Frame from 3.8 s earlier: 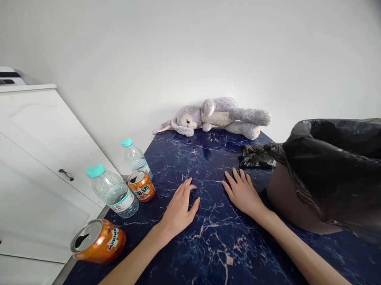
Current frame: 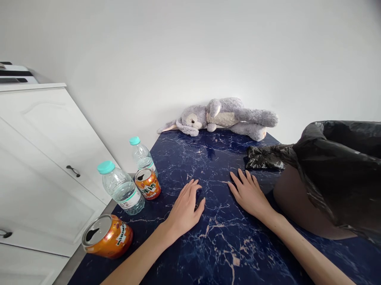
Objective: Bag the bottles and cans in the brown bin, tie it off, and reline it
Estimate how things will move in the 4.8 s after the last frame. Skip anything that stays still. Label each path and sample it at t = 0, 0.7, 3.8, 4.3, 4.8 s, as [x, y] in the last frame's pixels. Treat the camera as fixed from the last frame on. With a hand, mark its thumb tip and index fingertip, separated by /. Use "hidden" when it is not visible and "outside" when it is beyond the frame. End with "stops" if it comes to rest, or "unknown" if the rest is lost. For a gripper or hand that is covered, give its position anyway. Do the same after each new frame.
brown bin: [319, 201] [319, 201] hidden [270, 190] [268, 190]
black bin liner: [341, 173] [341, 173] hidden [274, 182] [271, 182]

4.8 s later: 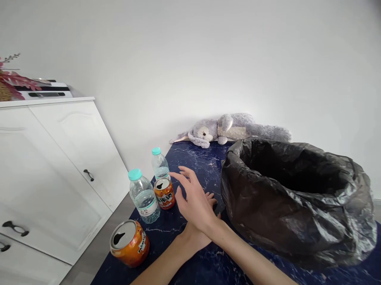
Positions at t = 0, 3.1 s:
right hand: [180, 189]/[168, 175] [153, 205]/[143, 188]

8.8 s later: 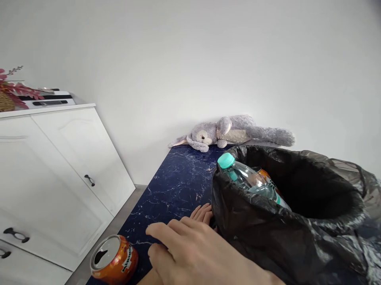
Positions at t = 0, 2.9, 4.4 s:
brown bin: [292, 226] [292, 226] [284, 217]
orange soda can: [114, 260] [293, 178] [299, 169]
left hand: [214, 227]/[221, 212] [216, 230]/[223, 209] [213, 203]/[224, 211]
right hand: [152, 257]/[153, 261] [297, 163]/[285, 153] [300, 130]/[280, 153]

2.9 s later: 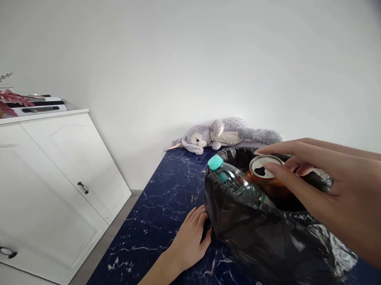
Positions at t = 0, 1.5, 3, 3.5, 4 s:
brown bin: [271, 222] [272, 214] [286, 213] stops
black bin liner: [273, 218] [278, 210] [345, 155] hidden [327, 166]
orange soda can: [271, 177] [286, 167] stops
left hand: [211, 232]/[218, 210] [207, 204]/[218, 213] [174, 127]/[152, 127] [169, 132]/[135, 124] [167, 132]/[135, 125]
right hand: [273, 164]/[265, 155] [282, 133]/[267, 154] unknown

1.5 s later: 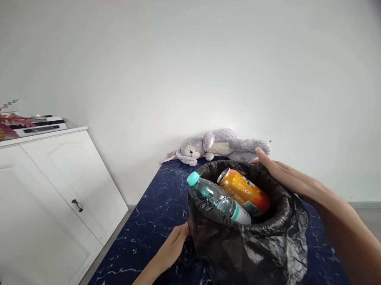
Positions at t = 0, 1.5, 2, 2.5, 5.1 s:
brown bin: [247, 230] [230, 232] stops
black bin liner: [247, 226] [239, 191] hidden [232, 199] [237, 178]
left hand: [192, 221]/[205, 229] [148, 156]/[132, 156] [144, 161]/[116, 155] [143, 160]/[118, 155] [166, 165]/[170, 156]

